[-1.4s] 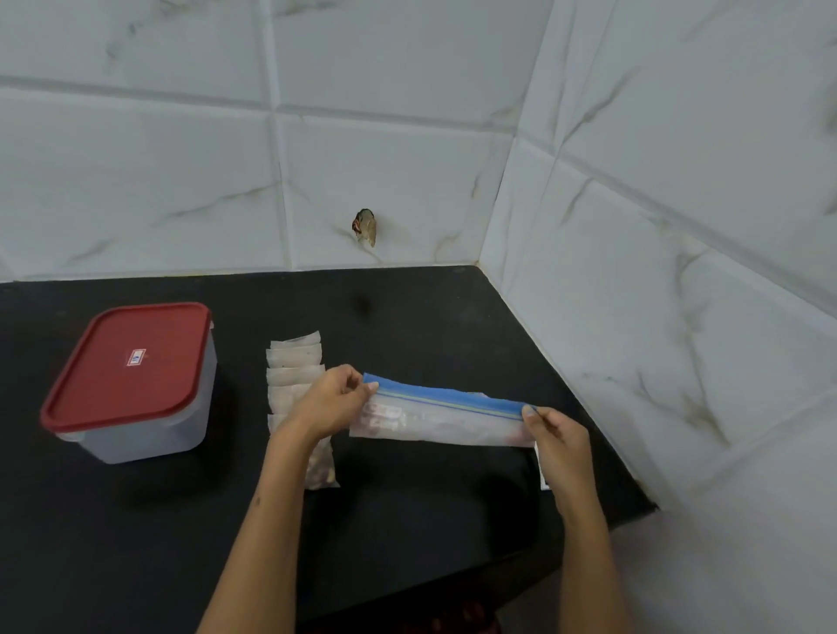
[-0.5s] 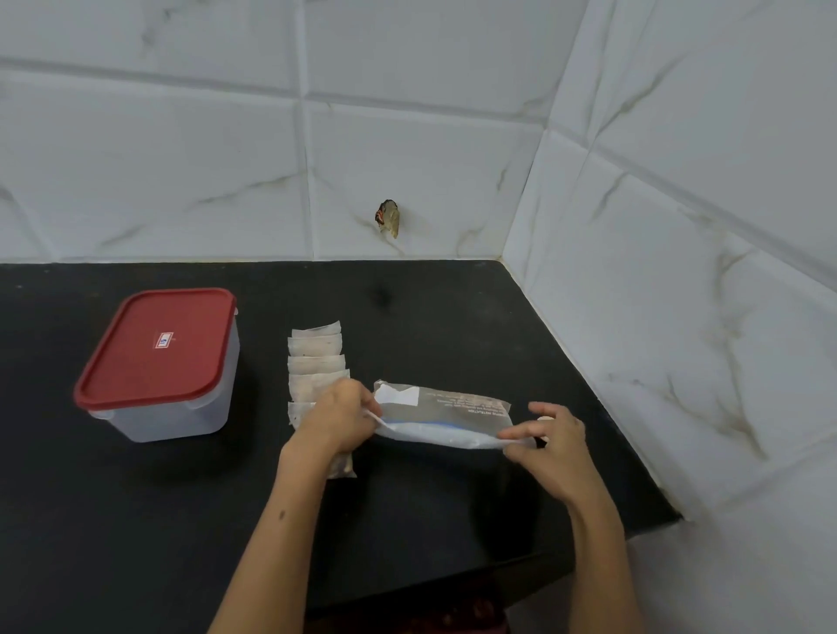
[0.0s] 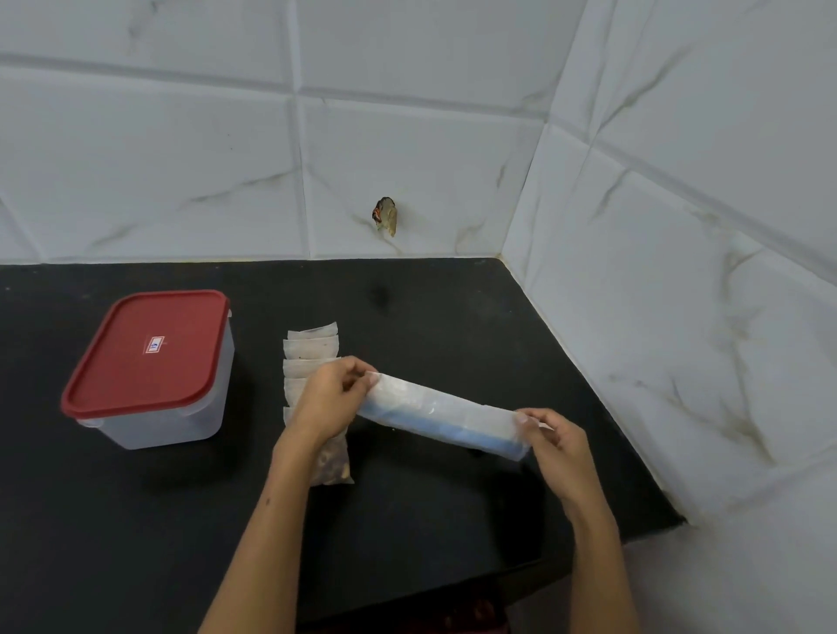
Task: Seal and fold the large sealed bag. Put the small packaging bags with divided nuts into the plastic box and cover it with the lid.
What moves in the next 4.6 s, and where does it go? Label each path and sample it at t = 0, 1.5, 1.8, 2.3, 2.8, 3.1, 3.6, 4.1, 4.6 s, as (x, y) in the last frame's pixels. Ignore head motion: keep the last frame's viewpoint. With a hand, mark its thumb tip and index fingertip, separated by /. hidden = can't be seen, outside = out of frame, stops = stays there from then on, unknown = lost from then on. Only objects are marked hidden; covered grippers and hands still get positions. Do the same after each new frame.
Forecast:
large zip bag with blue seal: (442, 416) (446, 400) (484, 432) (487, 429) (498, 433) (496, 420) stops
red plastic lid: (152, 350) (152, 350) (152, 350) (152, 350) (152, 350) (152, 350) (152, 350) (176, 356) (177, 355)
left hand: (374, 371)/(378, 369) (405, 360)/(405, 342) (469, 352)/(467, 347) (498, 374)/(498, 361) (501, 386)/(499, 362) (414, 299)/(421, 286) (8, 287)/(61, 289) (114, 295)/(147, 314) (130, 296)/(138, 315)
right hand: (517, 416)/(513, 414) (482, 424)/(491, 398) (514, 445)/(517, 439) (488, 447)/(505, 424) (466, 450)/(500, 423) (445, 376)/(466, 356) (196, 284)/(240, 283) (202, 287)/(213, 296) (210, 278)/(210, 284)

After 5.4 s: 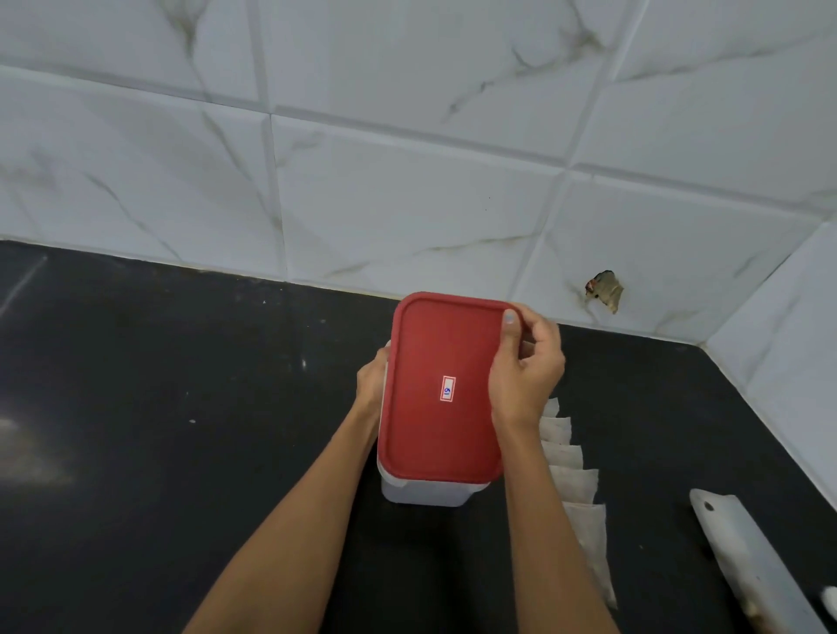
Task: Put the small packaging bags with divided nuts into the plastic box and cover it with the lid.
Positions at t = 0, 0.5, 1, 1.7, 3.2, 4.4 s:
large zip bag with blue seal: (756, 569) (756, 569) (756, 569) (756, 569) (747, 561) (441, 419)
red plastic lid: (447, 388) (368, 332) (295, 402) (291, 429) stops
clear plastic box: (437, 444) (438, 425) stops
left hand: (399, 364)/(399, 373) (337, 317)/(367, 349) (256, 402)/(243, 381) (262, 375)/(259, 363) (767, 578)/(761, 571) (417, 414)/(424, 425)
right hand: (513, 310)/(508, 302) (380, 306)/(373, 277) (325, 436)/(307, 421) (319, 460)/(309, 438) (782, 572)/(769, 565) (453, 402)/(455, 388)

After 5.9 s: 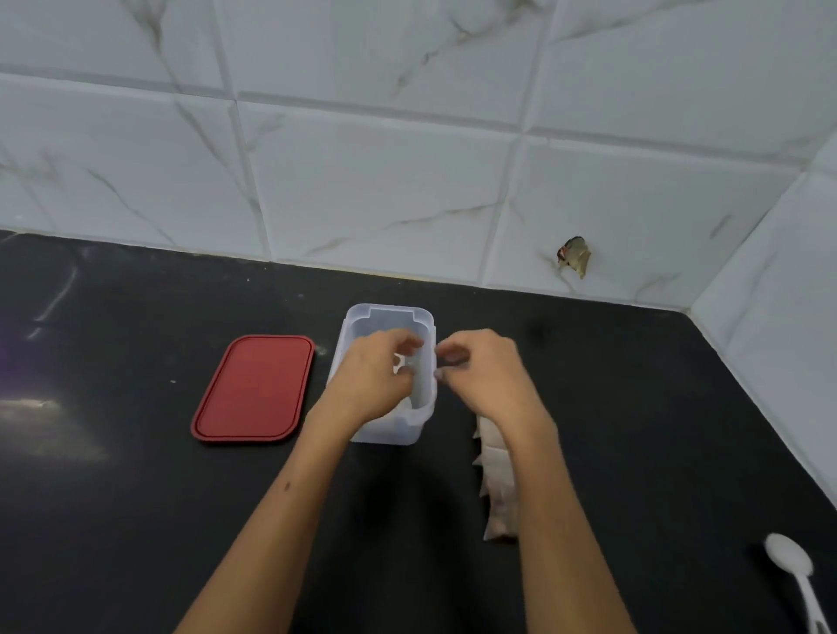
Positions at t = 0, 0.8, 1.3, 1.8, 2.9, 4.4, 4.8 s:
pair of small nut packets: (498, 481) (515, 478) (511, 461) (491, 406) (386, 376) (375, 362) (375, 362)
pair of small nut packets: (488, 429) (488, 429) (488, 429) (488, 429) (488, 429) (506, 403) (508, 403)
left hand: (407, 363)/(421, 337) (483, 453)/(491, 457) (492, 428)/(478, 432) (476, 388)/(470, 390) (383, 365)/(369, 353) (493, 402)/(483, 402) (495, 403)/(489, 404)
right hand: (441, 370)/(432, 345) (541, 465)/(536, 476) (541, 439)/(539, 445) (520, 382)/(526, 387) (390, 346)/(393, 343) (524, 402)/(522, 401) (525, 407)/(530, 410)

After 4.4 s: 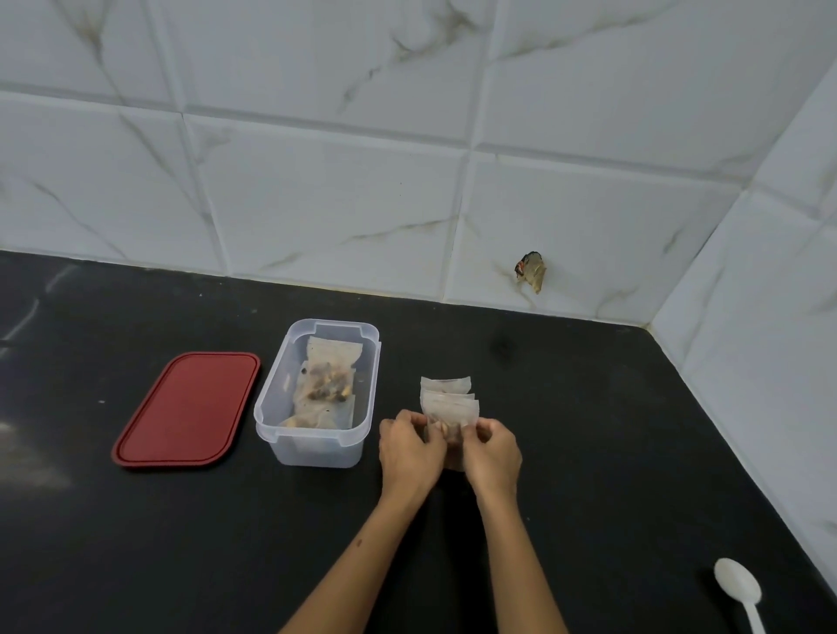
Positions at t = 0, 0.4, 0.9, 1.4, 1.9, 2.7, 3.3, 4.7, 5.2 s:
pair of small nut packets: (450, 421) (451, 421) (396, 342) (303, 373) (302, 370) (310, 369) (300, 407) stops
small nut packet: (446, 386) (446, 386) (446, 386) (446, 386) (446, 386) (446, 386) (437, 403) (331, 361) (325, 361)
left hand: (436, 421)/(427, 420) (439, 422)/(432, 423) (387, 339)/(375, 335) (294, 379)/(297, 348) (293, 388)/(296, 371) (310, 396)/(311, 395) (411, 385)/(421, 362) (303, 334)/(315, 336) (301, 373)/(319, 357)
right hand: (469, 420)/(469, 420) (470, 426)/(475, 428) (413, 343)/(413, 342) (321, 380)/(325, 362) (324, 392)/(331, 368) (318, 399)/(317, 391) (449, 389)/(444, 375) (338, 353)/(327, 339) (315, 356)/(323, 336)

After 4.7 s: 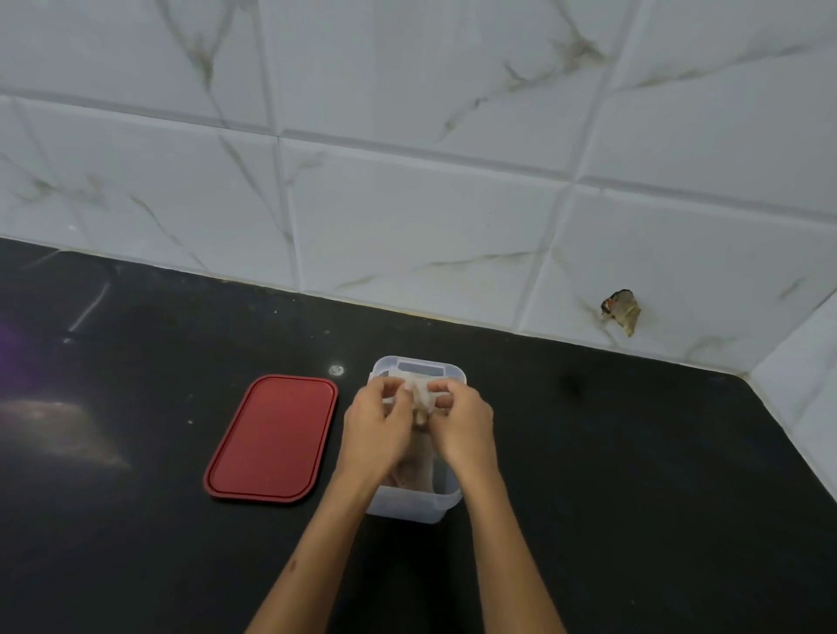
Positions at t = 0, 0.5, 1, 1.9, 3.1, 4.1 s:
red plastic lid: (273, 437) (273, 437) (273, 437) (278, 437) (416, 391) (414, 423)
left hand: (403, 382)/(414, 384) (395, 420)/(410, 401) (391, 421)/(416, 400) (243, 401)/(231, 421) (368, 367)/(351, 340) (368, 399)/(365, 376)
right hand: (433, 401)/(422, 385) (411, 404)/(415, 378) (407, 401)/(415, 384) (275, 432)/(316, 409) (455, 375)/(452, 358) (458, 418)/(473, 391)

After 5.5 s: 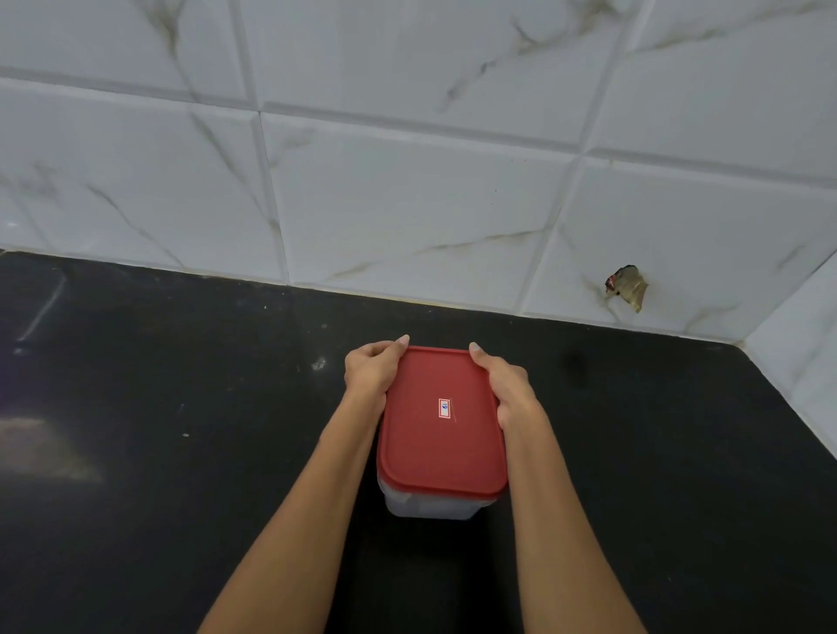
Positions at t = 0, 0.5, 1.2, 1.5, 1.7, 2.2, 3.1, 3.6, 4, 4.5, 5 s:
red plastic lid: (443, 417) (444, 418) (441, 420) (443, 419) (444, 418) (502, 434) (507, 450) stops
clear plastic box: (439, 451) (439, 451) (439, 451) (437, 455) (439, 455) (496, 474) (500, 491) stops
white plastic measuring spoon: hidden hidden hidden outside outside outside outside outside outside outside (664, 531)
left hand: (409, 336)/(402, 347) (422, 345)/(401, 333) (424, 373)/(403, 347) (399, 376)/(383, 356) (392, 392)/(398, 381) (446, 403)/(457, 388) (613, 464)/(624, 436) outside outside outside (686, 532)/(710, 555)
right hand: (464, 350)/(466, 369) (476, 341)/(518, 335) (456, 381)/(492, 361) (482, 392)/(496, 364) (488, 416)/(500, 394) (563, 448)/(571, 417) (745, 511)/(734, 490) outside outside outside (679, 549)/(682, 540)

